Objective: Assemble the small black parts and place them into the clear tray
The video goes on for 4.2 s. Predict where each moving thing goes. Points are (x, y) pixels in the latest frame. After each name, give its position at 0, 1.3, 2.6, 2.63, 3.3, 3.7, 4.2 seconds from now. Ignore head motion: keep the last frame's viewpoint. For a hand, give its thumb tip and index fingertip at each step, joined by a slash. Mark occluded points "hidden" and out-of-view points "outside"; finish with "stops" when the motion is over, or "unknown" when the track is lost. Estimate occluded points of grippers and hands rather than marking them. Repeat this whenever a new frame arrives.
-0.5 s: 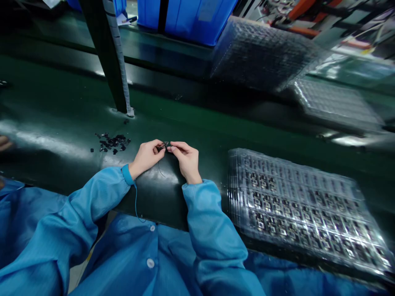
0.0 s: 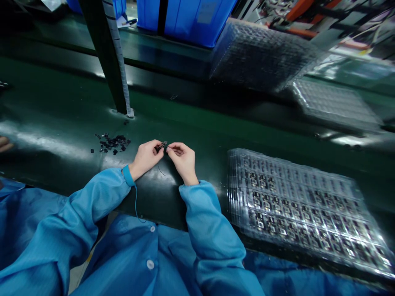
small black and metal component: (164, 146) (166, 146) (168, 151) (167, 151) (165, 144) (167, 151) (233, 177)
left hand: (162, 150)/(163, 147) (163, 152)/(165, 150) (170, 158)/(167, 154) (170, 158)/(167, 154) (169, 151)/(166, 148) (171, 157)/(169, 154) (167, 153)/(168, 147)
right hand: (167, 148)/(169, 145) (167, 148)/(171, 144) (171, 153)/(174, 146) (171, 153)/(174, 146) (172, 151)/(170, 150) (166, 159)/(165, 156) (230, 190)/(224, 187)

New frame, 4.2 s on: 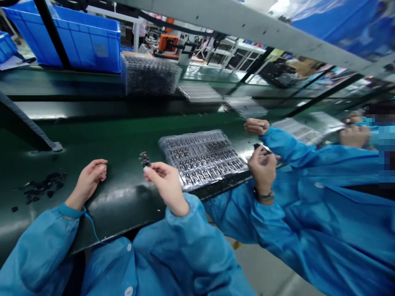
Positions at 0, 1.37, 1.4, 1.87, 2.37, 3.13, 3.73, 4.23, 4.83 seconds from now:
small black and metal component: (144, 160) (195, 152) (196, 152) hidden hidden hidden hidden hidden hidden
left hand: (104, 167)/(105, 162) (108, 169)/(108, 165) (108, 169)/(108, 165) (119, 179)/(118, 178) unknown
right hand: (143, 169)/(145, 169) (195, 151)/(200, 156) (196, 150)/(200, 155) (110, 185)/(110, 184) (67, 175)/(65, 174) (82, 164)/(81, 165) (111, 167)/(113, 165) (110, 170)/(113, 168) (107, 156)/(109, 154)

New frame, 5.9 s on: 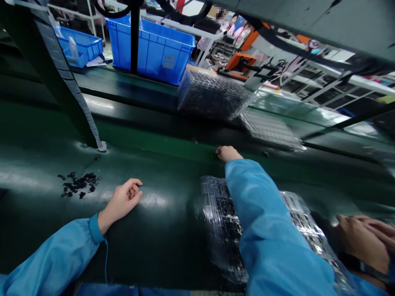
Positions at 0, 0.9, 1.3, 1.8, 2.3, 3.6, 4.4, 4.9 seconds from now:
small black and metal component: (218, 150) (157, 173) (139, 188) (145, 202) (151, 218) (140, 186) (148, 196) (243, 281)
left hand: (140, 192)/(141, 185) (143, 184)/(150, 195) (140, 184)/(144, 191) (145, 203)/(133, 217) (152, 215)/(152, 211) (136, 188)/(138, 182) (141, 201)/(145, 186) (130, 184)/(128, 171)
right hand: (220, 156)/(216, 153) (181, 167)/(178, 166) (136, 225)/(135, 225) (138, 234)/(139, 236) (124, 264)/(124, 259) (150, 192)/(152, 186) (150, 193)/(147, 192) (242, 272)/(231, 264)

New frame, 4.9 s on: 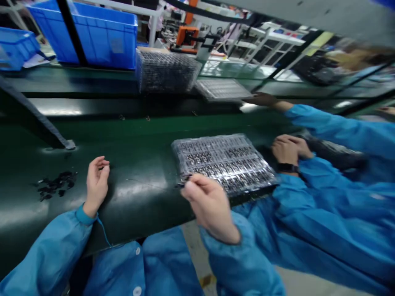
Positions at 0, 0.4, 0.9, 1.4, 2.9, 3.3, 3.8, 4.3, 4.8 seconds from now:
small black and metal component: (184, 181) (255, 167) (220, 156) (220, 156) hidden hidden hidden hidden hidden
small black and metal component: (148, 118) (148, 118) (148, 118) (148, 118) hidden hidden (118, 173) (58, 154) (127, 172)
left hand: (108, 166)/(104, 157) (114, 166)/(110, 158) (117, 167)/(112, 159) (118, 168)/(113, 160) (122, 172)/(117, 168) unknown
right hand: (188, 180)/(186, 183) (254, 171)/(269, 183) (216, 153)/(228, 158) (219, 156)/(225, 160) (175, 118)/(179, 114) unknown

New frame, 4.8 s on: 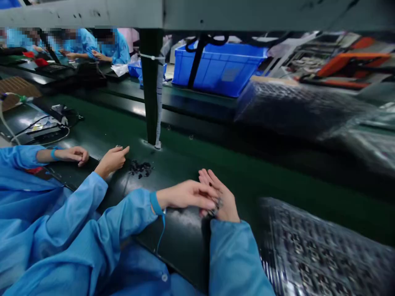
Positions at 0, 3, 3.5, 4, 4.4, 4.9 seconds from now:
small black and metal component: (216, 206) hidden hidden (198, 190) (197, 210) (194, 223)
empty clear plastic tray: (373, 152) hidden outside outside outside (240, 177)
empty clear plastic tray: hidden hidden outside outside outside (246, 184)

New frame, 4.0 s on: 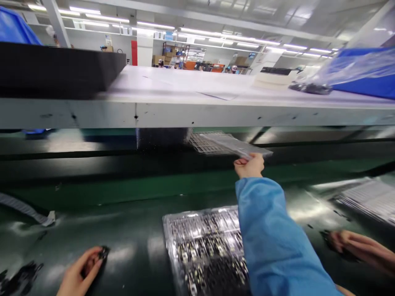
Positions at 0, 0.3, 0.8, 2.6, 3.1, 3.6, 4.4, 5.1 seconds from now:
small black and metal component: (104, 252) (99, 289) outside stops
empty clear plastic tray: (235, 146) (236, 184) (88, 260) (60, 255) outside hidden hidden hidden
empty clear plastic tray: (235, 147) (236, 182) (81, 274) (87, 247) (94, 239) (129, 220) (138, 189) (243, 149)
left hand: (101, 262)/(102, 251) outside/(106, 280) outside outside unknown
right hand: (248, 154)/(252, 157) (253, 200)/(264, 210) outside (119, 259)/(126, 273) (129, 256)/(129, 252) (167, 252)/(163, 254) (164, 258)/(161, 245) (235, 157)/(231, 158)

